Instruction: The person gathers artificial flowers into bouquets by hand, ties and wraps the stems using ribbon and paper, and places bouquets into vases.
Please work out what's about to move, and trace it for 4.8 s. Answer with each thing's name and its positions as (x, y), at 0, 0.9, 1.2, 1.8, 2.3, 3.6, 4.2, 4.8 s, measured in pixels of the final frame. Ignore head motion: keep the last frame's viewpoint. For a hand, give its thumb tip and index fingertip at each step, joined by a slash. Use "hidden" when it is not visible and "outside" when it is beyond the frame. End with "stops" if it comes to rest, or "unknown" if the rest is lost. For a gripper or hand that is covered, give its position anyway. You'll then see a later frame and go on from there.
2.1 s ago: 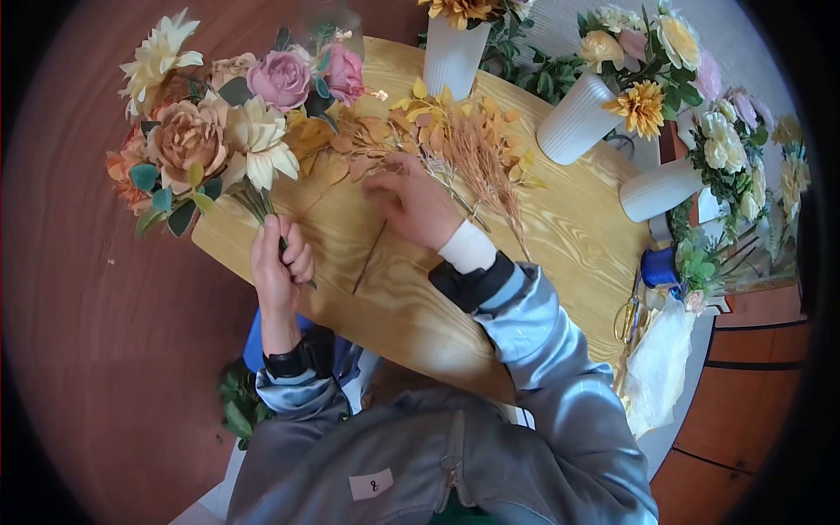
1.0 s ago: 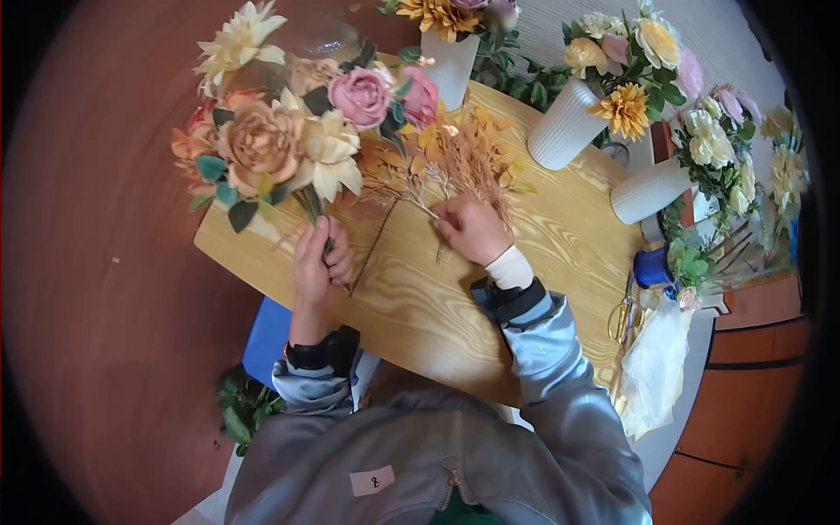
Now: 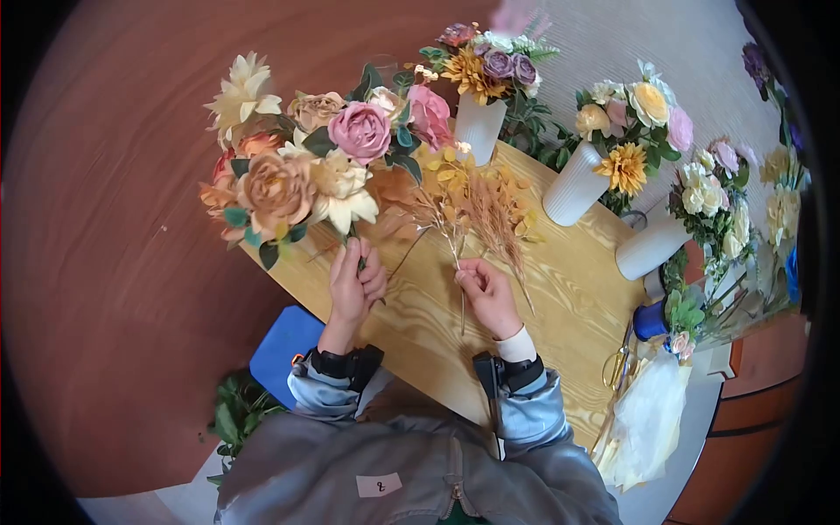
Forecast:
mixed rose and dahlia bouquet: (319, 164) (348, 163) (392, 191) (392, 208) (357, 196) (340, 212) (288, 204) (315, 195)
large yellow-orange leaf branch: (430, 203) hidden hidden hidden (448, 232) (451, 180) (494, 155) (452, 106)
left hand: (350, 238)/(365, 256) (364, 248)/(376, 262) (413, 292)/(400, 258) (381, 272)/(394, 272) (383, 257)/(395, 270) (346, 272)/(364, 278) (336, 269)/(356, 292) (376, 273)/(388, 299)
right hand: (459, 275)/(457, 269) (444, 273)/(446, 253) (422, 278)/(416, 254) (464, 297)/(441, 239) (431, 274)/(424, 242) (438, 281)/(448, 285) (485, 281)/(484, 278) (464, 272)/(452, 269)

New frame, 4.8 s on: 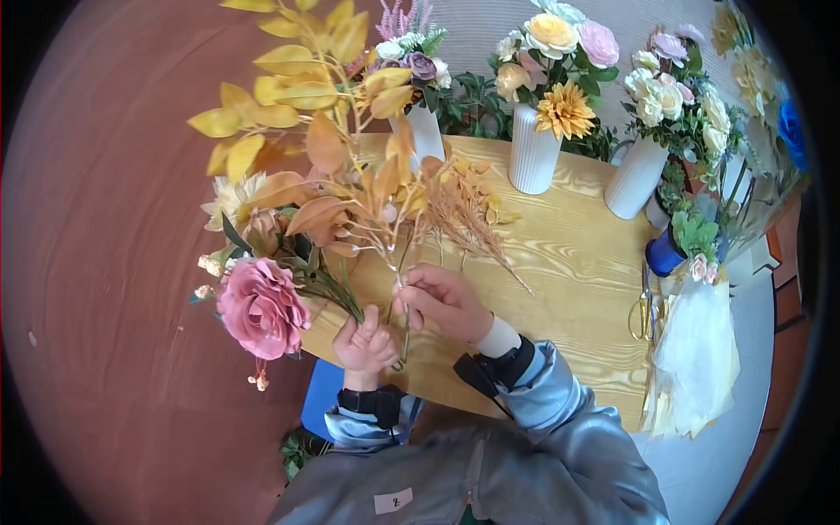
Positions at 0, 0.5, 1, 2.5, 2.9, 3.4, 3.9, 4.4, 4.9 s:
mixed rose and dahlia bouquet: (269, 269) (324, 266) (328, 265) (323, 260) (296, 246) (335, 245) (335, 254) (308, 255) (289, 246)
large yellow-orange leaf branch: (335, 151) (347, 132) (335, 131) (310, 135) (287, 150) (325, 138) (333, 146) (292, 138) (278, 131)
feathery tan fern sprig: (466, 226) (466, 226) (466, 226) (466, 226) (466, 226) (466, 226) (466, 226) (462, 224) (461, 207)
left hand: (345, 315)/(364, 335) (370, 306)/(397, 335) (365, 315)/(390, 309) (366, 314)/(379, 322) (351, 299)/(366, 313) (376, 303)/(398, 311) (382, 308)/(395, 312) (360, 301)/(377, 316) (359, 294)/(375, 308)
right hand: (407, 293)/(397, 294) (396, 302)/(394, 302) (403, 308)/(388, 292) (398, 311)/(395, 301) (478, 266)/(475, 259) (385, 291)/(388, 279) (392, 298)/(396, 286) (502, 257)/(505, 250) (504, 269)/(511, 268)

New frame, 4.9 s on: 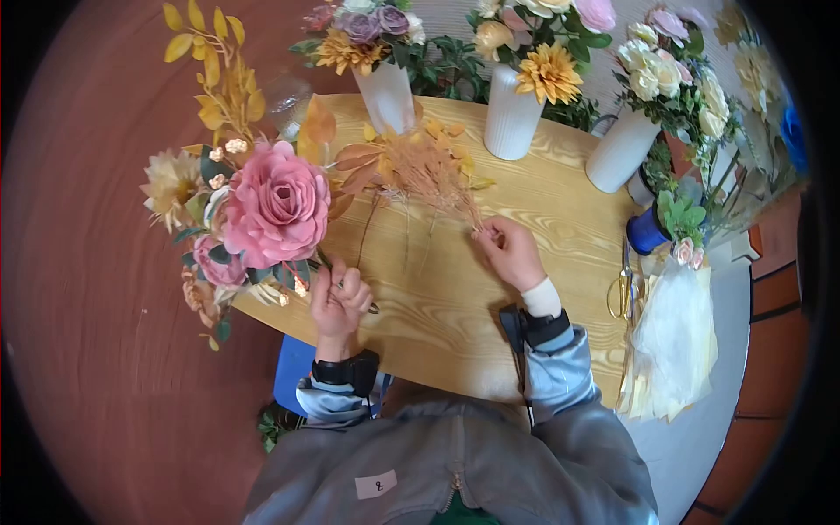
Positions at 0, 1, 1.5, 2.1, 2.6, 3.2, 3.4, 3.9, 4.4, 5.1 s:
mixed rose and dahlia bouquet: (243, 217) (287, 245) (300, 243) (305, 229) (267, 232) (235, 227) (222, 221) (228, 217) (234, 212) (242, 217)
large yellow-orange leaf branch: (230, 92) (291, 98) (315, 99) (318, 88) (259, 86) (225, 107) (198, 118) (212, 112) (225, 106) (236, 104)
feathery tan fern sprig: (430, 171) (349, 134) (367, 134) (369, 123) (315, 124) (275, 123) (242, 124) (249, 122) (255, 120) (259, 134)
yellow-orange leaf branch: (395, 166) (395, 166) (395, 166) (395, 166) (395, 166) (395, 166) (395, 166) (397, 164) (406, 153) (344, 129)
left hand: (319, 266)/(336, 282) (334, 290)/(351, 275) (348, 287)/(368, 293) (364, 287)/(389, 303) (327, 304)/(349, 293) (293, 283)/(308, 287) (286, 276)/(296, 293) unknown
right hand: (477, 238)/(485, 237) (384, 284)/(381, 253) (384, 276)/(378, 239) (380, 274)/(376, 248) (331, 308)/(340, 288) (332, 282)/(335, 272) (396, 234)/(399, 221) (418, 240)/(425, 244) (431, 264)/(424, 252) (387, 281)/(387, 266)

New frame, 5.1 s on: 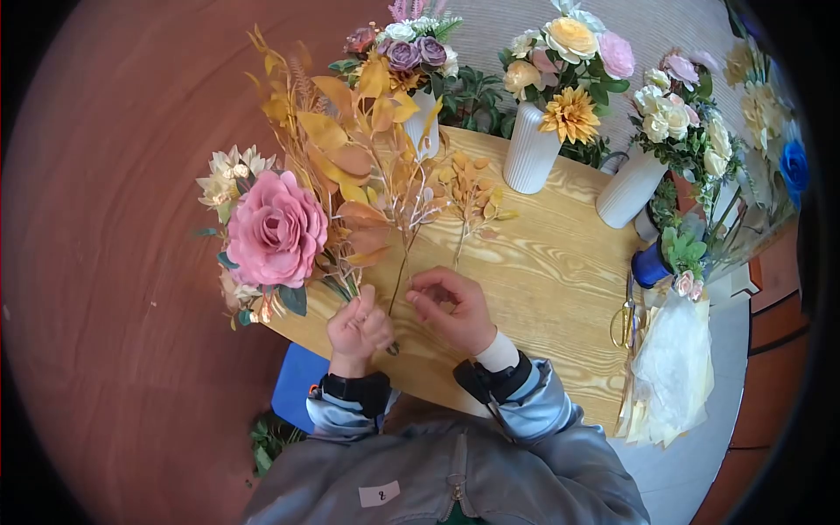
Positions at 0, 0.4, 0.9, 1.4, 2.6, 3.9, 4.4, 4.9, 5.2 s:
mixed rose and dahlia bouquet: (276, 223) (263, 231) (278, 244) (287, 234) (340, 242) (322, 234) (281, 223) (284, 216) (280, 210)
large yellow-orange leaf branch: (282, 112) (250, 95) (276, 90) (299, 100) (348, 110) (315, 101) (261, 112) stops
feathery tan fern sprig: (308, 144) (313, 172) (326, 163) (338, 144) (394, 146) (364, 150) (302, 154) (307, 152) (301, 150)
yellow-orange leaf branch: (381, 151) (441, 146) (396, 163) (391, 169) (446, 181) (450, 194) (373, 178) (376, 171) (369, 161)
small orange leaf sprig: (471, 194) (471, 194) (471, 194) (471, 194) (471, 194) hidden (474, 197) (479, 185) (497, 183)
left hand: (349, 296)/(357, 317) (342, 309)/(350, 329) (356, 319)/(366, 337) (364, 311)/(393, 296) (390, 317)/(400, 334) (376, 302)/(381, 309) (341, 287)/(351, 291) (335, 277)/(352, 285) (339, 274)/(357, 283)
right hand: (414, 297)/(414, 284) (424, 286)/(425, 275) (395, 310)/(393, 300) (396, 303)/(395, 297) (388, 295)/(368, 283) (378, 310)/(374, 279) (462, 244)/(474, 252) (468, 252)/(465, 258) (451, 286)/(450, 283)

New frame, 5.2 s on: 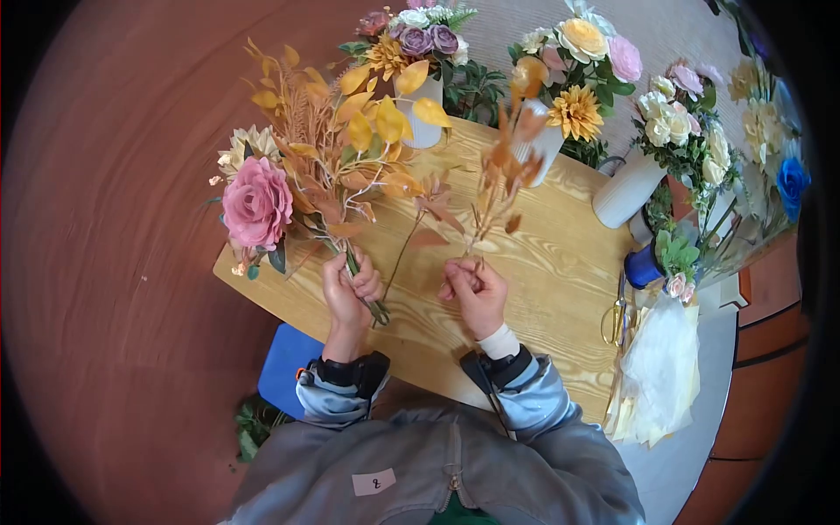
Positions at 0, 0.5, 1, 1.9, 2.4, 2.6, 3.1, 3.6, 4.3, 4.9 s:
mixed rose and dahlia bouquet: (282, 184) (282, 202) (308, 202) (287, 200) (326, 205) (354, 203) (338, 203) (268, 197) (279, 186) (283, 182)
large yellow-orange leaf branch: (273, 89) (242, 101) (287, 87) (256, 89) (309, 87) (361, 78) (323, 77) (229, 102) (251, 100) (261, 98)
feathery tan fern sprig: (308, 125) (292, 147) (337, 135) (290, 139) (353, 141) (388, 137) (369, 125) (274, 132) (290, 132) (292, 128)
yellow-orange leaf branch: (374, 142) (390, 179) (404, 204) (318, 220) (437, 197) (467, 184) (449, 174) (354, 158) (367, 152) (366, 142)
small orange leaf sprig: (503, 171) (439, 144) (394, 140) (367, 155) hidden hidden hidden hidden hidden hidden
dark-stemmed brown leaf sprig: (427, 207) (427, 207) (427, 207) (427, 207) hidden hidden hidden (424, 208) (438, 204) (491, 170)
left hand: (338, 252)/(356, 262) (341, 263)/(371, 257) (358, 272)/(387, 268) (337, 274)/(358, 269) (367, 283)/(366, 263) (358, 281)/(354, 259) (324, 277)/(341, 269) (307, 265)/(319, 278) (320, 266)/(330, 270) (331, 262)/(344, 264)
right hand: (450, 270)/(449, 267) (417, 275)/(415, 267) (403, 276)/(400, 270) (364, 278)/(362, 267) (357, 289)/(356, 246) (354, 277)/(365, 236) (355, 296)/(342, 264) (399, 256)/(409, 260) (426, 260)/(436, 269) (448, 250)/(447, 249)

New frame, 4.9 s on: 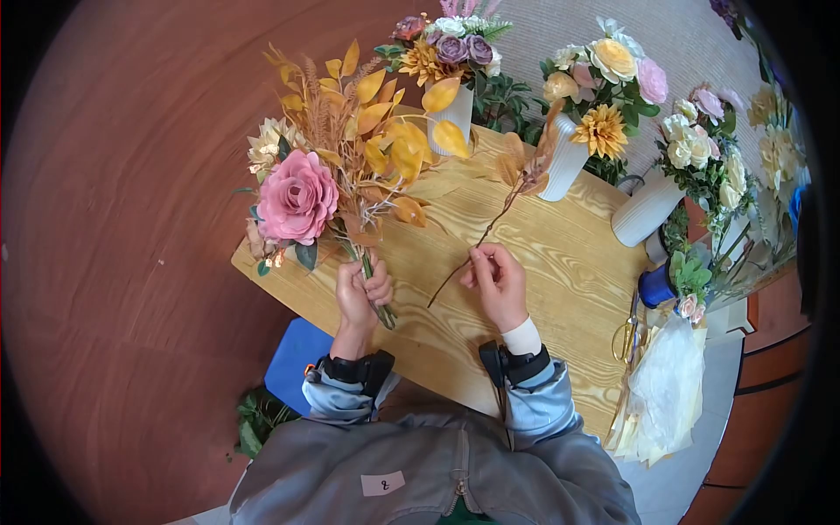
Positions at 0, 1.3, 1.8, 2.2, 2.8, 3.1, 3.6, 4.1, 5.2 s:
mixed rose and dahlia bouquet: (315, 177) (352, 181) (383, 196) (384, 198) (435, 209) (437, 219) (490, 199) (368, 215) (292, 228)
large yellow-orange leaf branch: (299, 92) (330, 89) (373, 75) (378, 70) (494, 76) (486, 89) (491, 63) (388, 67) (263, 106)
feathery tan fern sprig: (328, 125) (357, 102) hidden hidden hidden hidden hidden hidden hidden
yellow-orange leaf branch: (400, 144) (472, 160) (501, 168) (513, 172) hidden hidden hidden hidden hidden
dark-stemmed brown leaf sprig: (521, 181) (423, 149) (443, 127) (454, 139) hidden hidden hidden hidden hidden
slender orange-stemmed sprig: hidden hidden hidden hidden hidden hidden (353, 220) hidden (417, 207)
left hand: (357, 260)/(371, 263) (385, 269)/(395, 286) (400, 275)/(416, 262) (416, 280)/(422, 261) (433, 296)/(429, 284) (428, 306)/(423, 295) (456, 292)/(452, 267) (389, 320)/(381, 289) (308, 307)/(315, 292)
right hand: (474, 256)/(472, 256) (419, 250)/(416, 238) (420, 270)/(427, 243) (415, 270)/(451, 224) (443, 302)/(444, 272) (454, 312)/(457, 281) (508, 296)/(495, 283) (406, 299)/(394, 262) (406, 280)/(411, 268)

